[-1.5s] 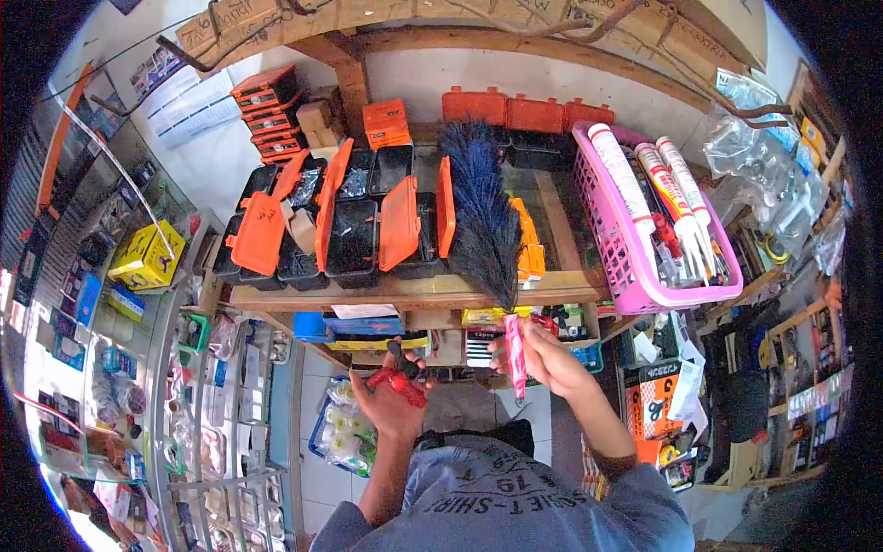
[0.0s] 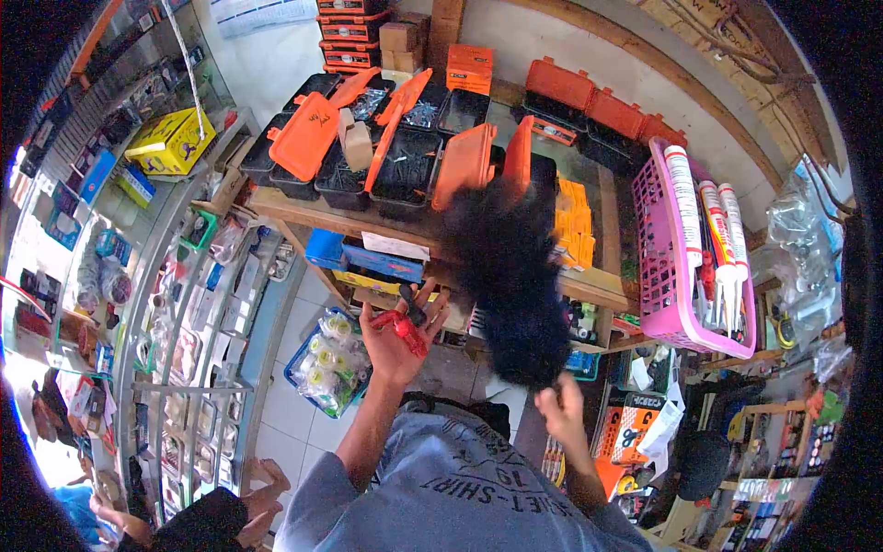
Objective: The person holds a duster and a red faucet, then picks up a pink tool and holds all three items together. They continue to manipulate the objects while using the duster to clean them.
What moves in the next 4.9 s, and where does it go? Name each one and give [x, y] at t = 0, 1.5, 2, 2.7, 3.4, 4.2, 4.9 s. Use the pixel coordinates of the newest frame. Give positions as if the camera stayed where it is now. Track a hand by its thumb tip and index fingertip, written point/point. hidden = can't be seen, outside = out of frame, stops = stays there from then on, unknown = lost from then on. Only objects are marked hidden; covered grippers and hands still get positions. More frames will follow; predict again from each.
black feather duster with pink handle: [513, 293] [437, 335] [433, 352] [442, 342] [440, 353] [431, 323] [422, 311]
red and black plastic faucets: [403, 323] [364, 322] hidden hidden [358, 303] hidden hidden
left hand: [365, 301]/[414, 285] [352, 300]/[391, 273] [353, 296]/[392, 270] [371, 302]/[411, 282] [348, 285]/[392, 265] [371, 298]/[410, 274] [398, 312]/[448, 298]
right hand: [541, 392]/[540, 380] [506, 401]/[497, 382] [493, 414]/[488, 397] [491, 409]/[489, 396] [489, 411]/[488, 396] [484, 396]/[479, 375] [486, 398]/[480, 375]

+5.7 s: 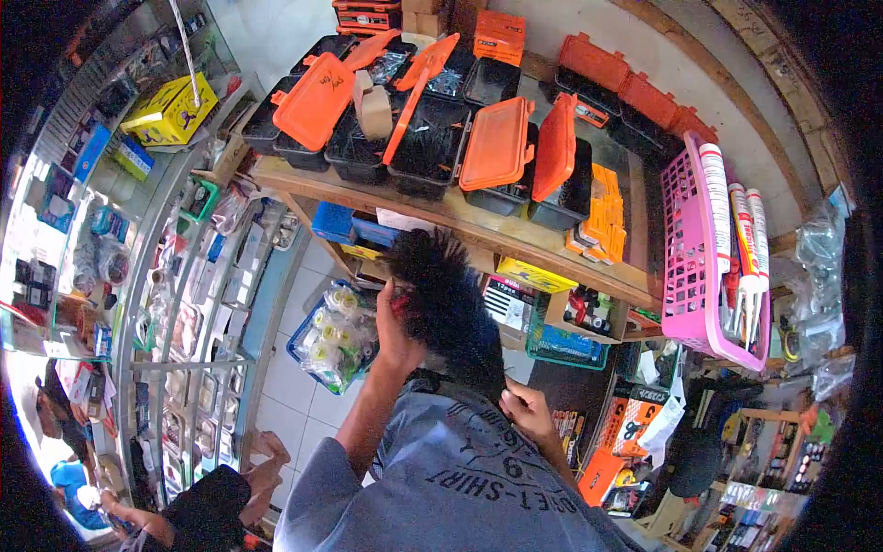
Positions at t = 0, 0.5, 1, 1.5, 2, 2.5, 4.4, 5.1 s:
black feather duster with pink handle: [455, 320] [458, 317] [453, 321] [442, 334] [441, 340] [446, 342] [529, 439] [601, 408]
red and black plastic faucets: [400, 299] [403, 297] hidden hidden hidden hidden hidden [581, 390]
left hand: [383, 278]/[421, 266] [388, 273]/[431, 263] [386, 280]/[428, 267] [372, 287]/[410, 266] [358, 281]/[397, 261] [360, 284]/[403, 265] [499, 393]/[529, 369] [592, 364]/[607, 348]
right hand: [501, 397]/[498, 376] [503, 401]/[498, 385] [502, 402]/[499, 385] [502, 405]/[497, 388] [507, 410]/[501, 391] [513, 411]/[507, 392] [580, 471]/[575, 455] [601, 468]/[602, 452]

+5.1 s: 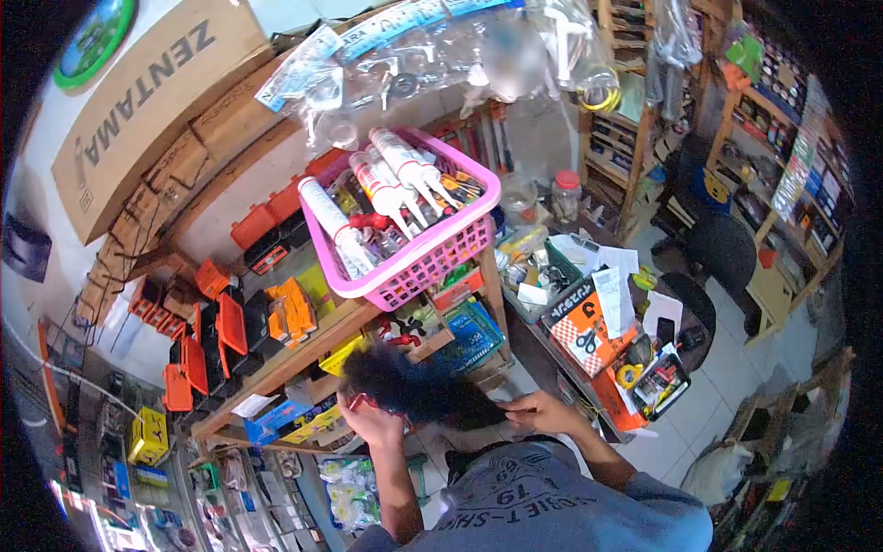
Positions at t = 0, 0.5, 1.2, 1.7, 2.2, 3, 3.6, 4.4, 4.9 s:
black feather duster with pink handle: [433, 393] [464, 388] [474, 391] [470, 395] [465, 397] [465, 407] [445, 434] [450, 447] [445, 452]
red and black plastic faucets: [375, 404] [404, 398] [410, 429] [404, 441] [394, 441] [398, 444] hidden hidden hidden
left hand: [347, 388]/[365, 365] [367, 378]/[398, 357] [380, 402]/[410, 386] [379, 417]/[406, 401] [368, 417]/[396, 402] [369, 421]/[396, 404] [364, 420]/[388, 396] [370, 425]/[390, 398] [382, 431]/[375, 407]
right hand: [509, 424]/[497, 412] [543, 412]/[534, 402] [558, 396]/[547, 389] [556, 386]/[544, 381] [553, 384]/[542, 380] [550, 397]/[540, 392] [531, 426]/[521, 421] [525, 446]/[531, 451] [526, 452]/[518, 454]

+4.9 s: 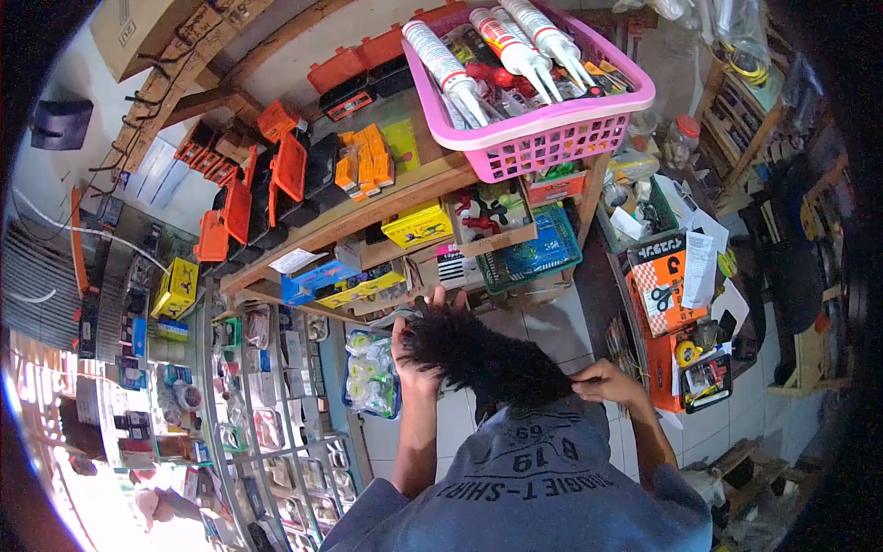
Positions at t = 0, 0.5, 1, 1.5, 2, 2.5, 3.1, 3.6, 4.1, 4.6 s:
black feather duster with pink handle: [494, 362] [479, 363] [491, 368] [492, 361] [502, 358] [520, 359] [515, 343] [539, 311] [472, 364] [500, 361]
red and black plastic faucets: hidden hidden [403, 326] [395, 326] [413, 334] [427, 322] [454, 359] [420, 321] hidden hidden
left hand: [436, 320]/[438, 290] [408, 332]/[430, 312] [371, 328]/[397, 297] [392, 328]/[371, 305] [428, 327]/[417, 305] [450, 340]/[432, 306] [423, 331]/[441, 311] [399, 317]/[403, 301] [389, 324]/[415, 295] [404, 320]/[437, 300]
right hand: [576, 392]/[567, 391] [562, 394]/[554, 383] [576, 389]/[572, 381] [574, 382]/[567, 371] [578, 376]/[572, 367] [602, 369]/[594, 357] [594, 372]/[588, 361] [601, 363]/[598, 350] [553, 394]/[549, 381] [576, 383]/[571, 370]

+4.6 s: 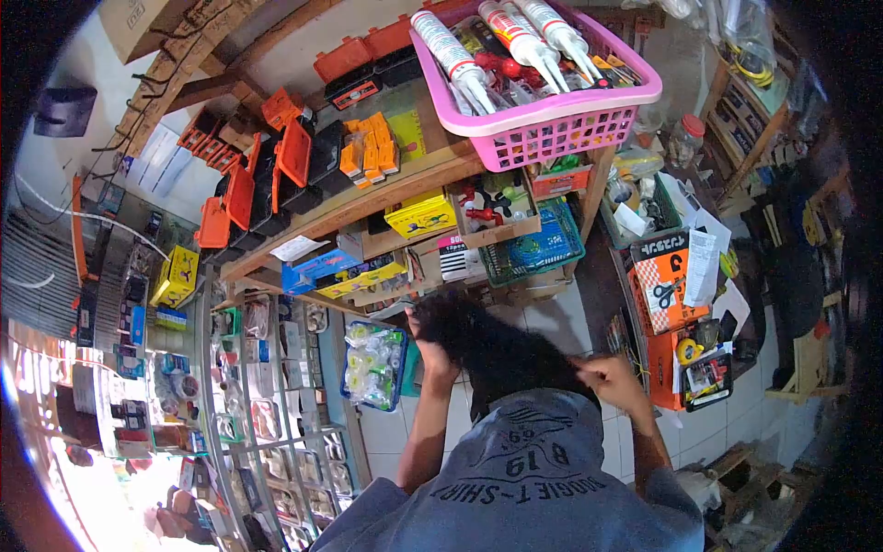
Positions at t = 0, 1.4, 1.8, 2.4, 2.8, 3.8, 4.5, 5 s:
black feather duster with pink handle: [502, 352] [482, 343] [494, 324] [493, 335] [493, 326] [495, 323] [508, 344] [515, 337]
red and black plastic faucets: hidden hidden [449, 307] [445, 307] [443, 307] hidden [434, 290] [428, 288]
left hand: [406, 309]/[440, 289] [413, 310]/[408, 279] [444, 313]/[432, 285] [431, 308]/[405, 290] [445, 315]/[422, 291] [449, 311]/[462, 297] [409, 299]/[436, 277] [417, 295]/[440, 279]
right hand: [579, 376]/[574, 363] [564, 374]/[555, 363] [556, 372]/[550, 363] [554, 378]/[547, 368] [553, 375]/[548, 366] [563, 363]/[557, 349] [587, 374]/[580, 361] [596, 367]/[590, 355]

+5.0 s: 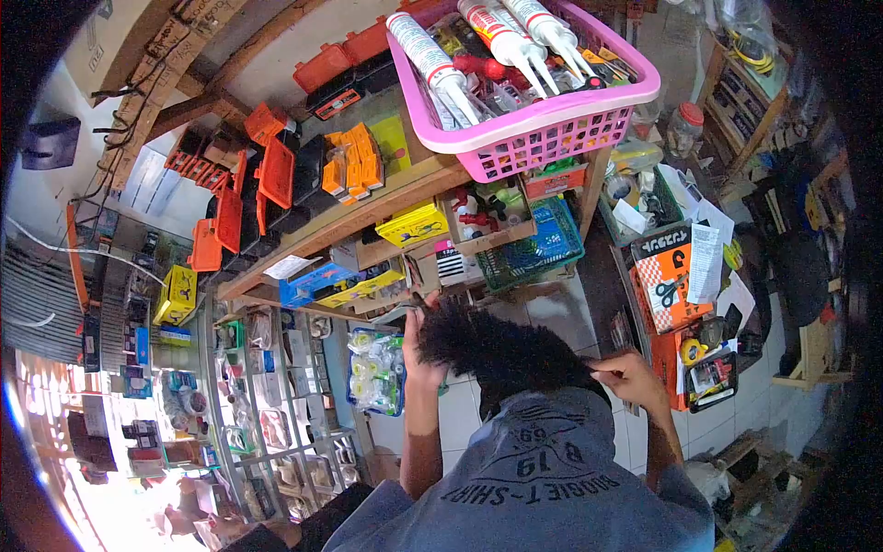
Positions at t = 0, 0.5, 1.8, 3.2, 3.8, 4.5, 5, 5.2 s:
black feather duster with pink handle: [510, 352] [508, 334] [480, 338] [401, 142] [412, 148] stops
red and black plastic faucets: [421, 305] [445, 343] hidden [410, 389] [398, 374] [483, 347] [507, 221] hidden
left hand: [410, 312]/[433, 295] [432, 322]/[440, 303] [424, 339]/[438, 325] [402, 384]/[407, 381] [390, 367]/[395, 362] [478, 350]/[455, 316] [472, 322]/[459, 299] [486, 359]/[473, 341]
right hand: [595, 379]/[589, 366] [583, 373]/[579, 359] [554, 367]/[552, 357] [408, 183]/[391, 158] [398, 206]/[387, 176] [501, 348]/[499, 349] [517, 217]/[518, 217] [492, 208]/[491, 203]

